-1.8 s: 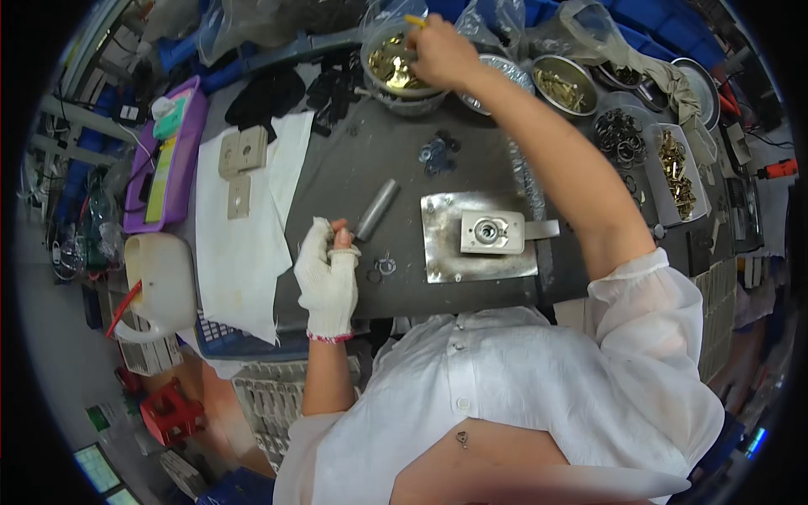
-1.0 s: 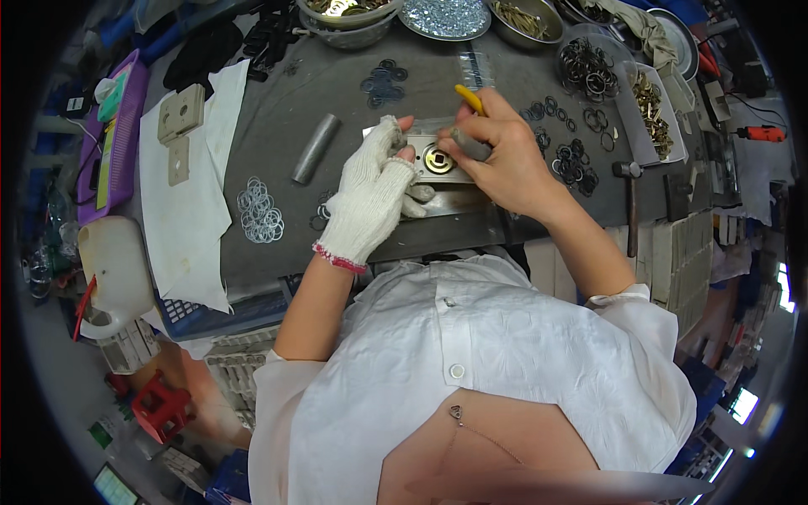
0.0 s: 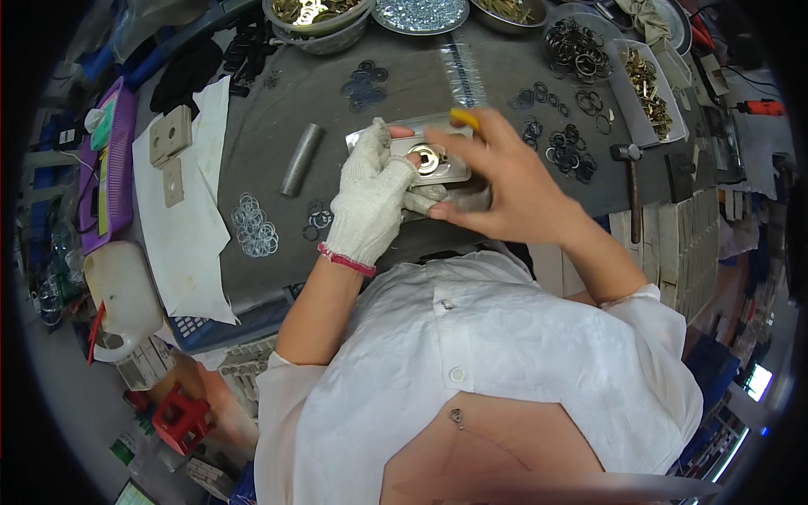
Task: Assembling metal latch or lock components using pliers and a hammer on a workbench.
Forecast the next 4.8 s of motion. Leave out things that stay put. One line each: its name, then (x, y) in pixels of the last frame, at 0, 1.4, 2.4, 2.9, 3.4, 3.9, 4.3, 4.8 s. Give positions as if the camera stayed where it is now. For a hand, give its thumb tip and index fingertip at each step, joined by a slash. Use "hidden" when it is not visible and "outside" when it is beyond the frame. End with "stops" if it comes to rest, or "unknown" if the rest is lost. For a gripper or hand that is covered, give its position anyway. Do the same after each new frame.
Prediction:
yellow-handled pliers: (467, 158) (473, 105) (509, 129) (547, 155) (591, 141) (640, 178) (635, 175) (633, 196)
ball-peen hammer: (633, 181) (633, 181) (633, 181) (633, 181) (633, 181) (634, 168) (631, 154) (649, 191)
steel cylindrical punch: (302, 159) (302, 159) (302, 159) (302, 159) (302, 159) (314, 134) (376, 97) (430, 121)
left hand: (415, 153)/(410, 133) (417, 154)/(414, 130) (412, 149)/(404, 129) (413, 148)/(410, 132) (405, 149)/(389, 123) (318, 150)/(294, 134) (365, 128)/(343, 62) (405, 140)/(414, 77)
right hand: (442, 195)/(433, 132) (441, 84)/(423, 59) (478, 117)/(467, 90) (536, 144)/(539, 106) (570, 118)/(562, 88) (629, 183)/(639, 176) (617, 173)/(632, 147) (593, 142)/(623, 96)

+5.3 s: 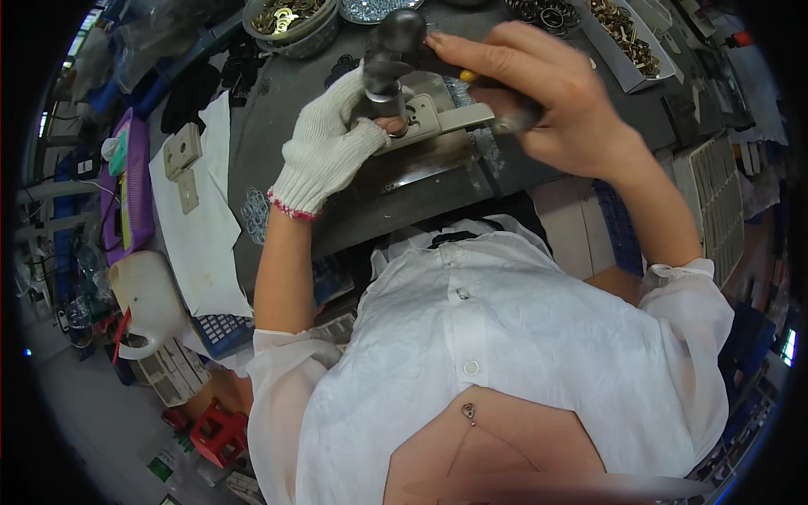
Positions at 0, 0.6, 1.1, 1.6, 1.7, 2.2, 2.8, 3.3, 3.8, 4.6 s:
yellow-handled pliers: (492, 101) (511, 65) (531, 57) (548, 58) (475, 101) (479, 104) (646, 117) (624, 82) (593, 103) (404, 97)
ball-peen hammer: (436, 57) (470, 33) (465, 28) (468, 7) (412, 68) (408, 66) (630, 106) (622, 117) stops
steel cylindrical punch: (385, 98) (386, 100) (382, 98) (384, 101) (385, 104) (387, 104) (274, 139) stops
left hand: (384, 130)/(378, 72) (382, 126)/(386, 75) (381, 128)/(369, 72) (394, 133)/(387, 91) (396, 132)/(391, 91) (397, 132)/(393, 88) (269, 151)/(261, 133) (297, 222)/(286, 211) (314, 216)/(300, 209) (260, 226)/(254, 220)
right hand: (491, 80)/(445, 44) (478, 67)/outside (516, 42)/outside (495, 60)/outside (480, 91)/(430, 36) (481, 95)/(428, 51) (632, 122)/(635, 101) (602, 76)/(611, 50) (568, 101)/(575, 67) (414, 118)/(406, 107)

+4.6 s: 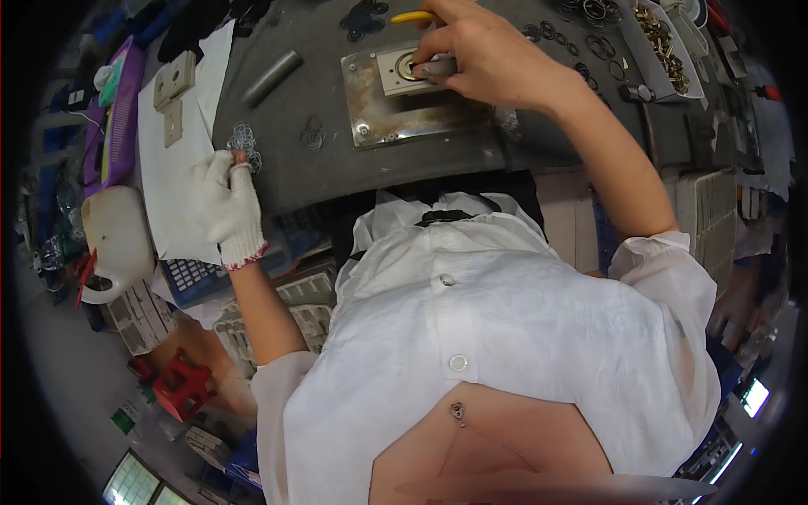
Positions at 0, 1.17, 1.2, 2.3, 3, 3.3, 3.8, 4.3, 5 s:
yellow-handled pliers: (427, 45) (466, 81) (465, 80) (460, 53) (632, 80) (635, 86) (605, 101) (590, 93) (584, 66)
beige latch with handle and base plate: (410, 72) (428, 71) (428, 70) (423, 67) (393, 85) (393, 85) (396, 86) (400, 85) (417, 79)
brass cam disc: (410, 67) (416, 71) (416, 71) (414, 65) (378, 85) (378, 85) (379, 86) (382, 85) (404, 79)
small dark snap ring: hidden hidden hidden hidden hidden hidden (569, 112) (544, 118) (574, 90)
left hand: (242, 166)/(236, 159) (399, 67)/(387, 45) (399, 66)/(386, 44) (280, 110)/(263, 100) (234, 117)/(227, 98) (295, 88)/(285, 69) (407, 106)/(388, 57) (409, 105)/(392, 52) (377, 71)/(359, 56)
right hand: (434, 69)/(427, 56) (446, 99)/(435, 70) (445, 100)/(433, 70) (430, 84)/(433, 47) (693, 93)/(650, 45) (680, 88)/(653, 59) (652, 89)/(585, 62) (646, 85)/(589, 36) (636, 44)/(583, 43)

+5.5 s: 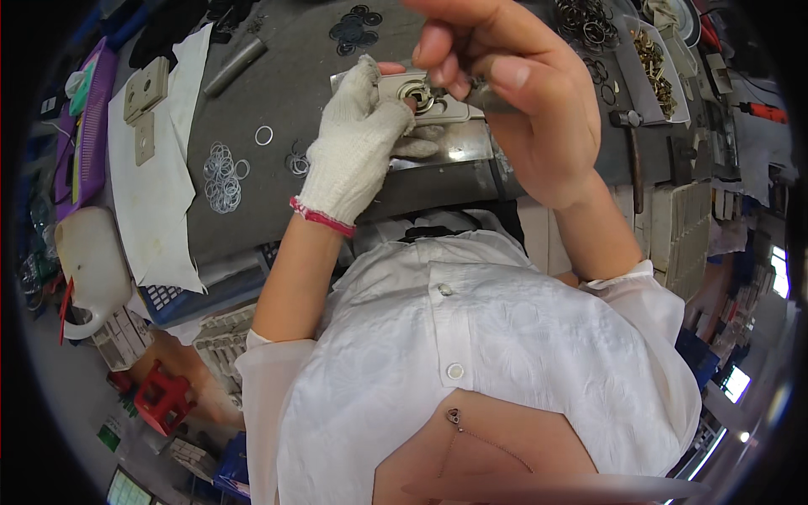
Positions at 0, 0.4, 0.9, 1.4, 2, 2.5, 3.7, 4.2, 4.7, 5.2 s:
yellow-handled pliers: (473, 86) (459, 59) (464, 57) (469, 39) (498, 43) (465, 25) (494, 77) (508, 45) (546, 53) (485, 91)
beige latch with handle and base plate: (425, 98) (432, 108) (427, 106) (425, 105) (415, 110) (413, 119) (420, 83) (444, 137) (437, 141) (397, 68)
brass cam disc: (414, 97) (418, 105) (417, 101) (413, 100) (404, 105) (406, 114) hidden hidden hidden hidden
small dark snap ring: (417, 93) (412, 93) (422, 90) (422, 92) (433, 87) (438, 70) hidden hidden hidden hidden
left hand: (407, 102)/(403, 71) (406, 104)/(409, 78) (401, 95)/(403, 69) (404, 91)/(408, 69) (396, 105)/(397, 76) (443, 148)/(414, 89) (424, 69)/(380, 48) (456, 175)/(427, 132) (455, 159)/(415, 124) (387, 35)/(360, 14)
right hand: (504, 81)/(413, 2) (540, 23)/outside (520, 34)/outside outside/(488, 30) (580, 30)/(498, 14) (526, 26)/(445, 35) (461, 82)/(480, 81) (482, 41)/(474, 55) (517, 39)/(507, 48) (450, 94)/(462, 101)

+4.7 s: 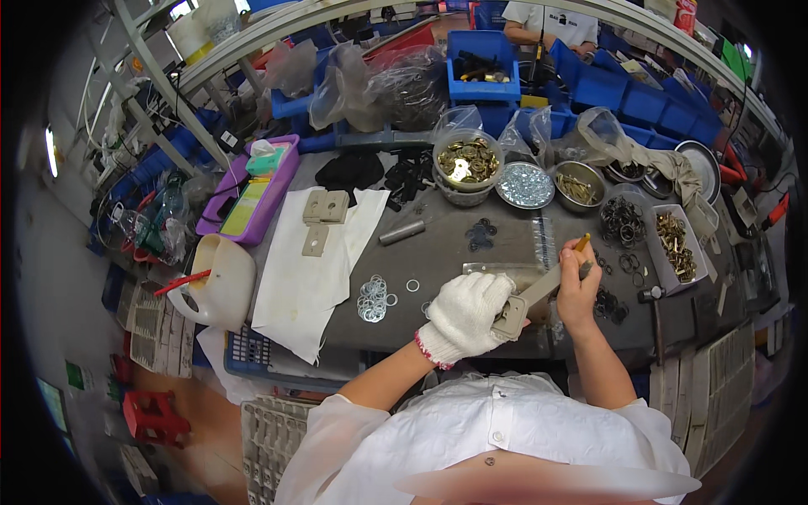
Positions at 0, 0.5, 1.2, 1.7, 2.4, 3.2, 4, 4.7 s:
yellow-handled pliers: (582, 256) (544, 281) (560, 243) (574, 258) (501, 255) (498, 295) (465, 332) (452, 350)
beige latch with handle and base plate: (516, 312) (503, 266) (507, 294) (498, 278) (437, 294) (323, 463) hidden hidden
left hand: (525, 321)/(507, 297) (499, 244)/(488, 229) (508, 308)/(507, 278) (503, 299)/(490, 258) (437, 313)/(421, 279) (327, 460)/(315, 454) (329, 442)/(321, 441) (415, 336)/(383, 302)
right hand: (566, 249)/(561, 256) (527, 282)/(532, 287) (543, 240)/(540, 251) (557, 254)/(545, 261) (479, 264)/(483, 275) (483, 296)/(480, 291) (454, 349)/(456, 335) (438, 372)/(440, 335)

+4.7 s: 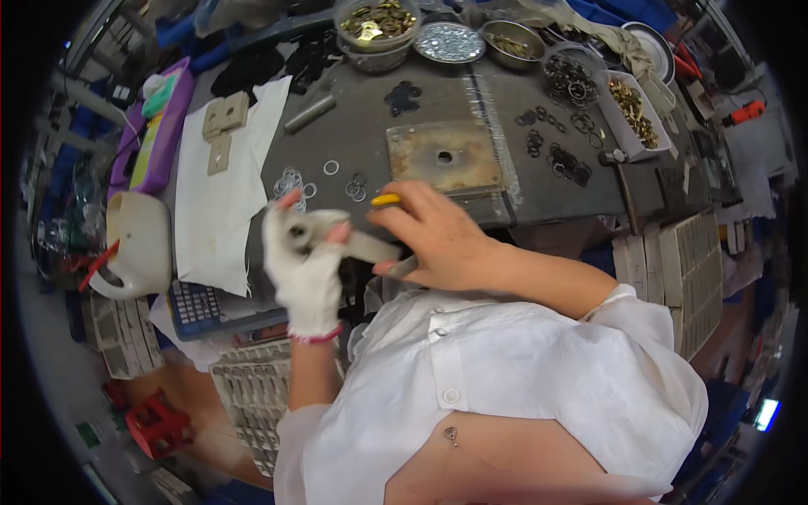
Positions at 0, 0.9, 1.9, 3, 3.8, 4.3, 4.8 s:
yellow-handled pliers: (394, 234) (497, 160) (503, 119) (466, 149) (460, 148) (436, 144) (625, 134)
beige latch handle: (347, 240) (465, 165) (474, 165) (464, 161) (465, 158) (473, 160) (539, 133)
beige latch base plate: (218, 155) (218, 155) (218, 155) (218, 155) (213, 155) (253, 118) (431, 147)
left hand: (346, 226)/(298, 193) (425, 174)/(434, 144) (411, 178)/(410, 137) (319, 190)/(306, 162) (218, 163)/(198, 167) (220, 136)/(266, 103) (430, 162)/(422, 124)
right hand: (384, 265)/(375, 216) (503, 187)/(496, 161) (493, 133)/(496, 127) (463, 176)/(449, 143) (459, 167)/(447, 146) (443, 181)/(429, 147) (651, 120)/(639, 104)

